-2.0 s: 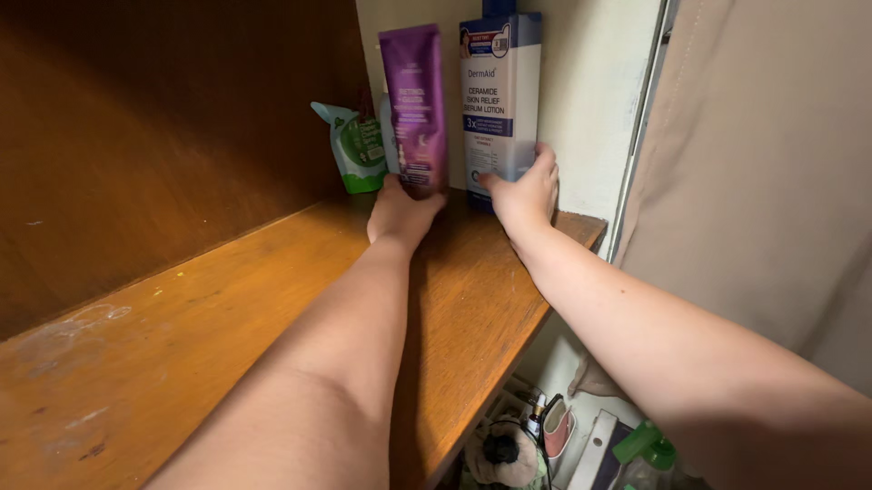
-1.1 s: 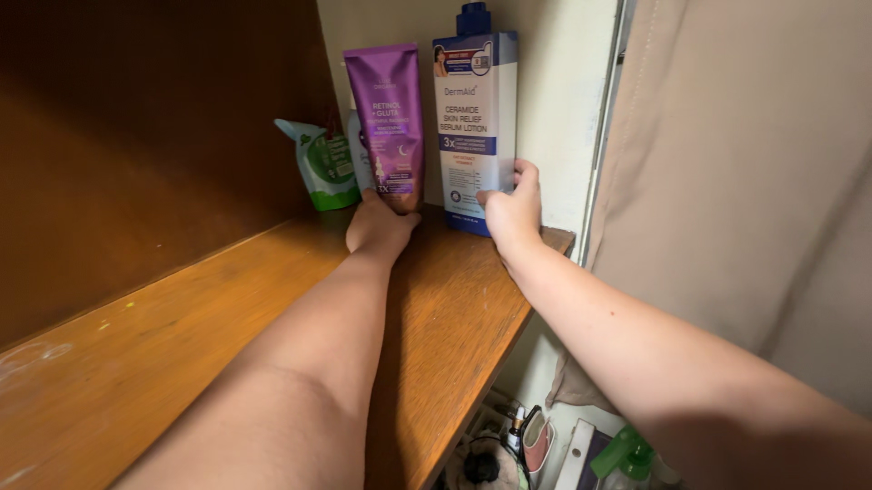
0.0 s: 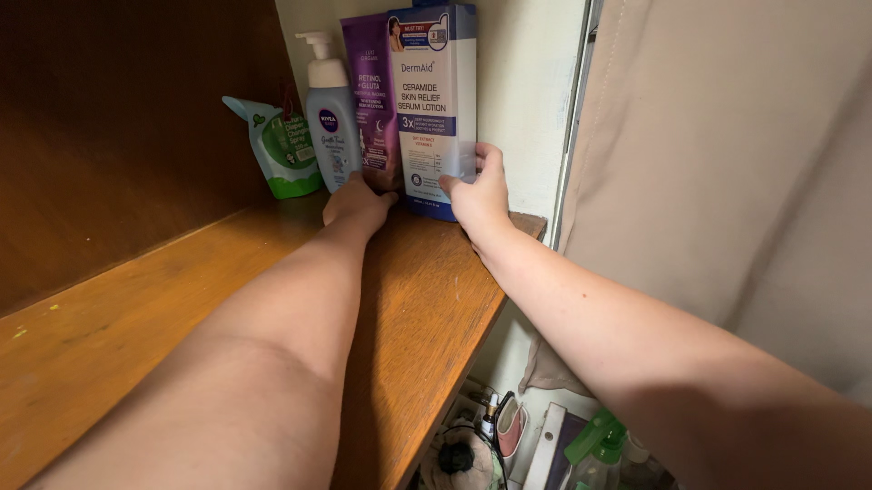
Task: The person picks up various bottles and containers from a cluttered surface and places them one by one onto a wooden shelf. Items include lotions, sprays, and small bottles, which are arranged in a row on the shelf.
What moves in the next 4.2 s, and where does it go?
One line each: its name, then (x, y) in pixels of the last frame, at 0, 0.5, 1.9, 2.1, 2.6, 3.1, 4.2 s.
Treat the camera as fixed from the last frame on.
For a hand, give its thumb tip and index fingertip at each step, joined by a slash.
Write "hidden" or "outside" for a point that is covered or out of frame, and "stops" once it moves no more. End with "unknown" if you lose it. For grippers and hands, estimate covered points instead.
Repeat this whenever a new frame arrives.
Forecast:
left hand: (396, 198)/(362, 179) (394, 176)/(367, 175) outside/(340, 424) outside outside outside unknown
right hand: (442, 181)/(474, 147) (463, 148)/(496, 142) unknown

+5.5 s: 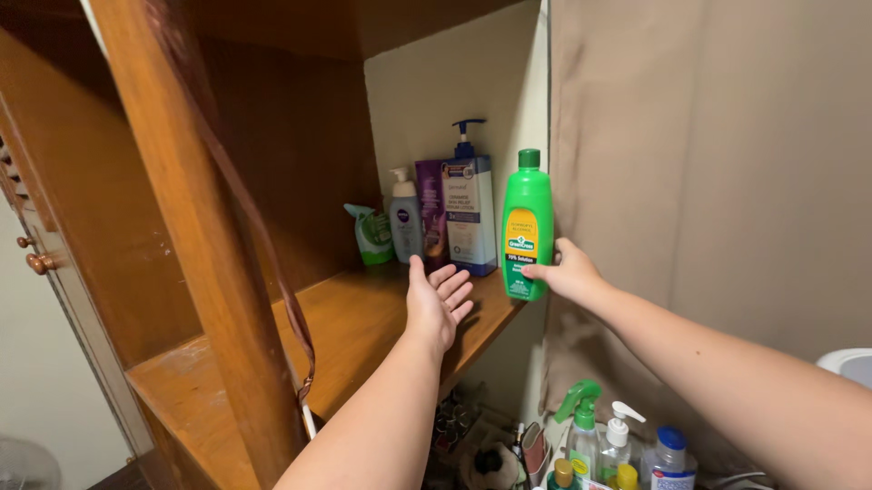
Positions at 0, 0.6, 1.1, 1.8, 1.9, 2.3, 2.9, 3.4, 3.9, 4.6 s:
green alcohol bottle: (526, 229) (509, 224) (504, 219) (514, 220) stops
clear spray bottle with green trigger: (583, 438) (583, 438) (583, 438) (583, 438) (583, 438) (583, 438) (590, 444) (583, 427) (555, 351) (515, 249)
left hand: (413, 258)/(454, 265) (395, 267)/(439, 265) (402, 258)/(447, 260) (401, 254)/(448, 254) (402, 253)/(450, 252) (423, 263)/(479, 262) (453, 317)/(514, 319) (527, 376)/(531, 385) (566, 395)/(525, 352) (551, 313)/(507, 293)
right hand: (525, 270)/(543, 252) (509, 263)/(530, 244) (504, 254)/(528, 242) (519, 255)/(545, 241) (534, 261)/(553, 249) (558, 302)/(559, 293) (600, 402)/(581, 375) (593, 365)/(584, 352) (575, 268)/(563, 256) (530, 300)/(541, 269)

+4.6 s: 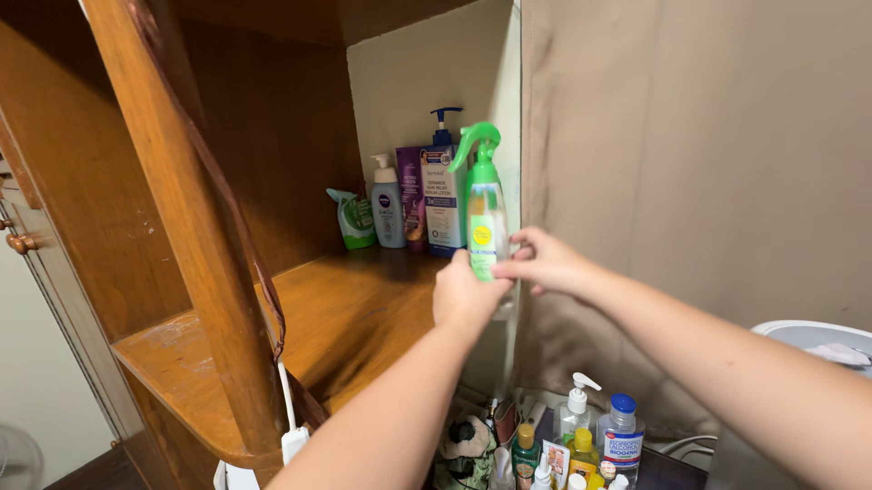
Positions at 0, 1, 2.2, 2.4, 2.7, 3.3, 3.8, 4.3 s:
clear spray bottle with green trigger: (486, 225) (471, 215) stops
clear alcohol bottle with blue cap: (620, 438) (620, 438) (620, 438) (620, 438) (620, 438) (631, 432) (633, 434) (624, 361)
left hand: (514, 279)/(477, 263) (433, 267)/(432, 259) (436, 261)/(435, 256) (443, 255)/(443, 261) (467, 252)/(478, 261) (489, 316)/(515, 329) (470, 333)/(505, 344) (497, 320)/(516, 327)
right hand: (497, 269)/(510, 244) (465, 242)/(485, 233) (490, 228)/(505, 233) (515, 248)/(521, 257) (548, 285)/(549, 292) (635, 411)/(627, 380) (636, 417)/(629, 392) (620, 320)/(626, 305)

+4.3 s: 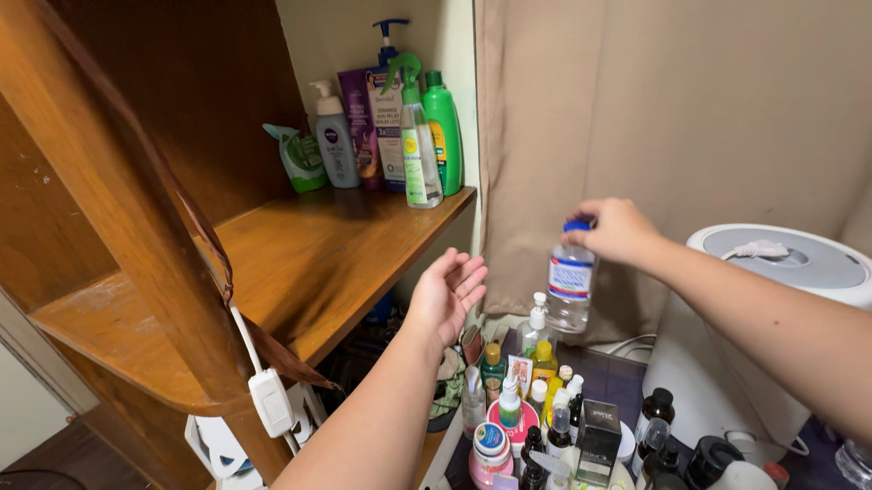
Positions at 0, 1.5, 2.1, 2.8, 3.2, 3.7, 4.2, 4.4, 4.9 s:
clear alcohol bottle with blue cap: (571, 278) (415, 161) (400, 167) (401, 163) (397, 159) stops
left hand: (451, 249)/(470, 254) (415, 189)/(414, 173) (391, 202)/(385, 189) (393, 213)/(393, 195) (394, 213)/(391, 193) (391, 213)/(389, 193) (390, 213)/(385, 191) (392, 198)/(387, 191) (406, 188)/(429, 198)
right hand: (567, 239)/(572, 224) (424, 200)/(426, 185) (403, 202)/(414, 184) (409, 204)/(418, 186) (406, 202)/(419, 194) (403, 202)/(417, 194) (407, 202)/(421, 192) (447, 171)/(444, 186) (523, 184)/(497, 208)

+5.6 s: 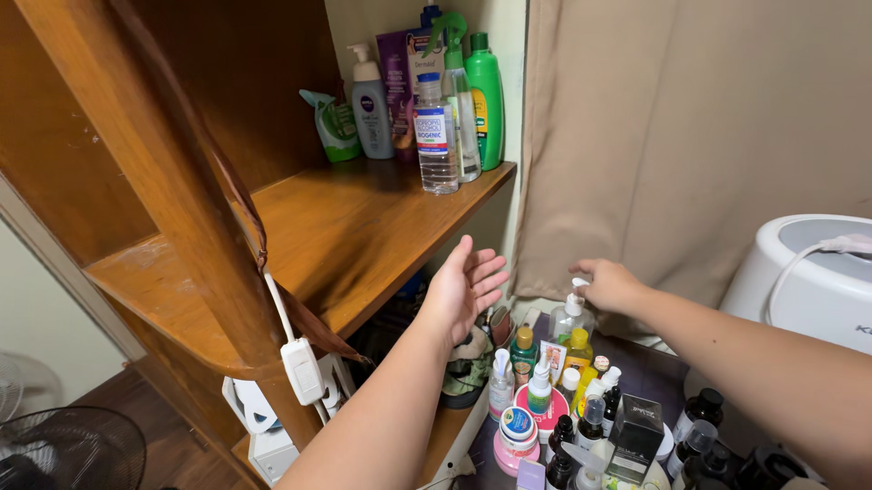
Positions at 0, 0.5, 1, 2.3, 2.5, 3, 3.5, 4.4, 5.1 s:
clear sanitizer bottle with white pump: (571, 321) (572, 311) (557, 245) (420, 157) stops
left hand: (466, 238)/(495, 251) (472, 259)/(495, 273) (530, 265)/(489, 234) (455, 193)/(402, 179) (454, 190)/(401, 174) (444, 192)/(398, 169) (442, 193)/(403, 173) (441, 194)/(399, 171) (444, 184)/(396, 180)
right hand: (579, 292)/(575, 273) (575, 279)/(578, 267) (555, 165)/(559, 167) (482, 165)/(482, 173) (481, 176)/(483, 183) (486, 136)/(480, 146) (492, 128)/(484, 152) (516, 129)/(508, 149) (629, 187)/(578, 204)

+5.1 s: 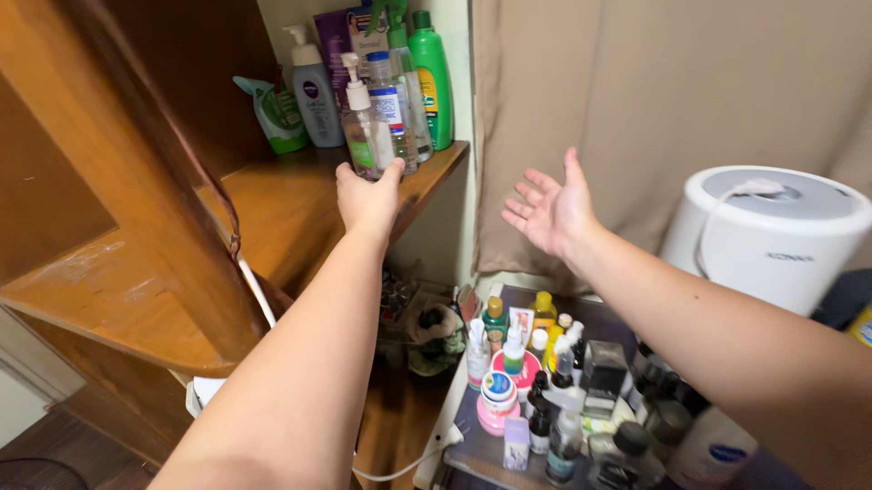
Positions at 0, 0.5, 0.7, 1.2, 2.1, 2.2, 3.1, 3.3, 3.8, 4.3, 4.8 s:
white and pink Nivea bottle: (711, 453) (711, 453) (711, 453) (711, 453) (726, 449) (736, 446) (654, 301) (566, 295) (382, 301) (117, 347) outside
left hand: (399, 164)/(348, 165) (480, 252)/(442, 232) (490, 286)/(453, 269) (593, 371)/(566, 343) (667, 415)/(652, 390) (664, 416)/(650, 391) (703, 381)/(645, 322) (630, 375)/(582, 311) (363, 384)/(363, 317) (43, 445)/(80, 364) outside
right hand: (572, 150)/(526, 173) (636, 193)/(563, 214) (662, 206)/(586, 227) (661, 319)/(640, 312) (739, 433)/(729, 388) (746, 424)/(736, 379) (709, 218)/(665, 164) (613, 270)/(559, 208) (383, 314)/(374, 279) (210, 246)/(202, 229) (255, 116)/(260, 164)

